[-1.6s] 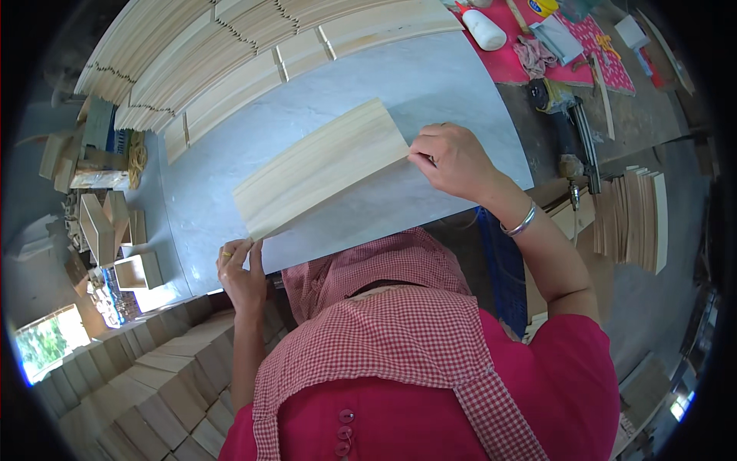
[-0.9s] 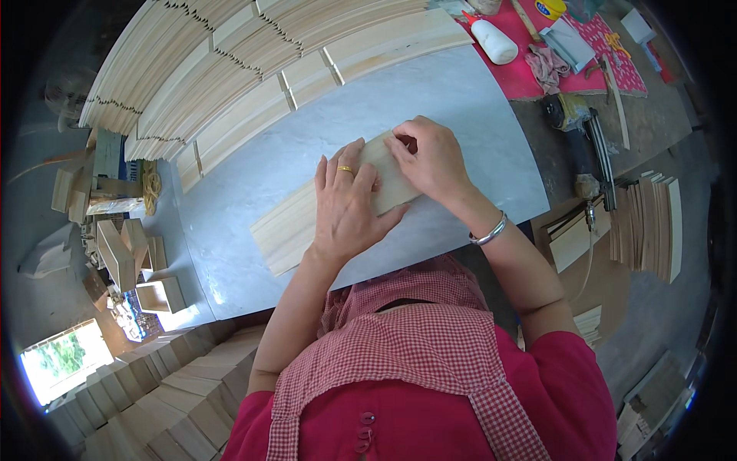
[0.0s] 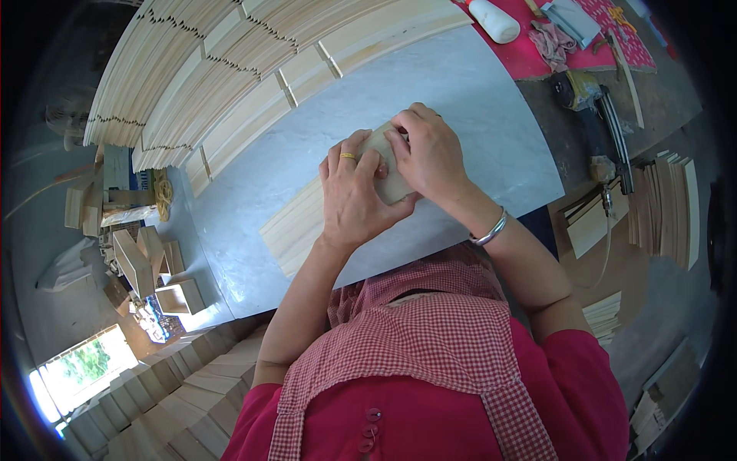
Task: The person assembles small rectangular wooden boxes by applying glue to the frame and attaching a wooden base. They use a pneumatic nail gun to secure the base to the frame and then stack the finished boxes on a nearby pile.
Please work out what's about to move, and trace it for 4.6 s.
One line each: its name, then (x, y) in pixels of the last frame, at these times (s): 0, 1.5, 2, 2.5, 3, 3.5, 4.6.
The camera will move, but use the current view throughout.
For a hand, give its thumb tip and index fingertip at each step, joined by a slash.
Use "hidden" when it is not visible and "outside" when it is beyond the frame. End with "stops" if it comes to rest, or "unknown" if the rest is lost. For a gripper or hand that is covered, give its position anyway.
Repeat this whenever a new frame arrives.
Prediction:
rectangular wooden box with base: (339, 198) (343, 197) (344, 200) (342, 202) (343, 202) (348, 196) (354, 197)
yellow pneumatic nail gun: (591, 121) (591, 121) (591, 121) (591, 121) (592, 112) (602, 117) (479, 167)
left hand: (405, 194)/(379, 173) (405, 196)/(377, 177) (406, 194)/(379, 177) (409, 189)/(381, 173) (411, 186)/(383, 172) (418, 179)/(391, 153) (423, 184)/(398, 154)
right hand: (394, 131)/(399, 125) (397, 134)/(400, 128) (438, 170)/(440, 166) (439, 178)/(446, 179) (589, 134)/(608, 110) (595, 132)/(602, 131) (472, 185)/(494, 183)

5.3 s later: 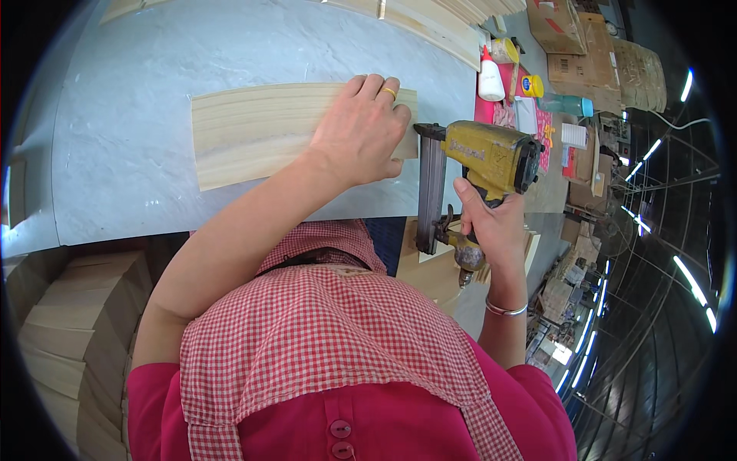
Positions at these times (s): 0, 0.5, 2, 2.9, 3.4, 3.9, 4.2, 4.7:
rectangular wooden box with base: (304, 129) (304, 134) (358, 117) (352, 118) (347, 120) (349, 116) (346, 116) (341, 114)
yellow pneumatic nail gun: (474, 175) (487, 162) (480, 173) (455, 191) (411, 204) (411, 196) (398, 170) (401, 122)
left hand: (391, 157)/(386, 119) (392, 157)/(389, 119) (304, 150)/(301, 114) (289, 168)/(277, 124) (290, 167)/(278, 125) (296, 169)/(279, 119) (297, 168)/(280, 115) (298, 142)/(248, 109)
right hand: (456, 178)/(460, 188) (467, 164)/(475, 170) (462, 188)/(472, 191) (432, 204)/(440, 207) (386, 224)/(397, 217) (375, 225)/(388, 201) (367, 203)/(381, 180) (376, 157)/(392, 125)

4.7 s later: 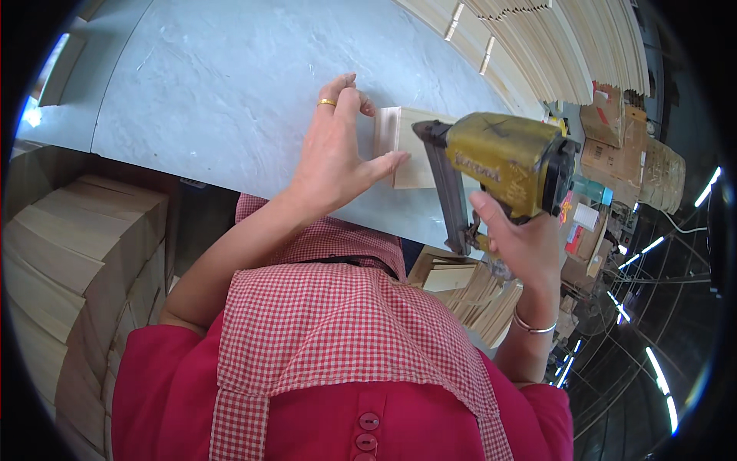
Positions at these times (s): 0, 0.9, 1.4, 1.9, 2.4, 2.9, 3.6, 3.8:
rectangular wooden box with base: (443, 150) (448, 152) (449, 152) (448, 155) (460, 140) (220, 100) (208, 115) (239, 84)
yellow pneumatic nail gun: (495, 179) (534, 174) (528, 169) (527, 168) (562, 205) (511, 220) (514, 214) (514, 214)
left hand: (394, 157)/(364, 108) (429, 180)/(430, 143) (428, 182)/(446, 143) (429, 181)/(444, 145) (435, 169)/(441, 122) (177, 155)/(172, 136) (237, 209)/(229, 195) (256, 248)/(254, 235)
right hand: (471, 200)/(485, 177) (518, 176)/(524, 183) (517, 174)/(523, 179) (517, 176)/(523, 175) (551, 206)/(557, 204) (509, 226)/(527, 220) (441, 192)/(456, 177) (439, 191)/(449, 179)

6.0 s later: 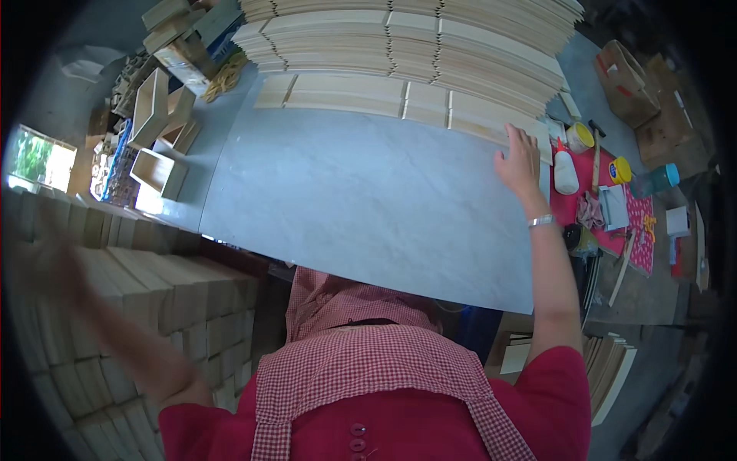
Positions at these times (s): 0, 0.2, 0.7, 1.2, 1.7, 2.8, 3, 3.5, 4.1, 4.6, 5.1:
grooved wooden strip that folds into a frame: (397, 100) (397, 116) (385, 120) (434, 140) (388, 195) (385, 208) (385, 208) (382, 208) (382, 210) (394, 207) (401, 193)
left hand: (46, 199)/(20, 196) (264, 121)/(252, 85) (270, 108)/(287, 85) (293, 153)/(300, 151) (333, 184)/(332, 179) (336, 248)/(335, 187) (335, 247)/(334, 188) (329, 243)/(337, 196) (335, 246)/(337, 200) (333, 243)/(337, 200) (355, 238)/(351, 184)
right hand: (501, 152)/(507, 125) (509, 161)/(509, 140) (521, 172)/(520, 153) (513, 200)/(517, 189) (411, 236)/(413, 221) (390, 237)/(398, 227) (356, 248)/(373, 231) (326, 239)/(347, 238) (337, 249)/(323, 245) (356, 244)/(353, 222) (566, 268)/(594, 254)

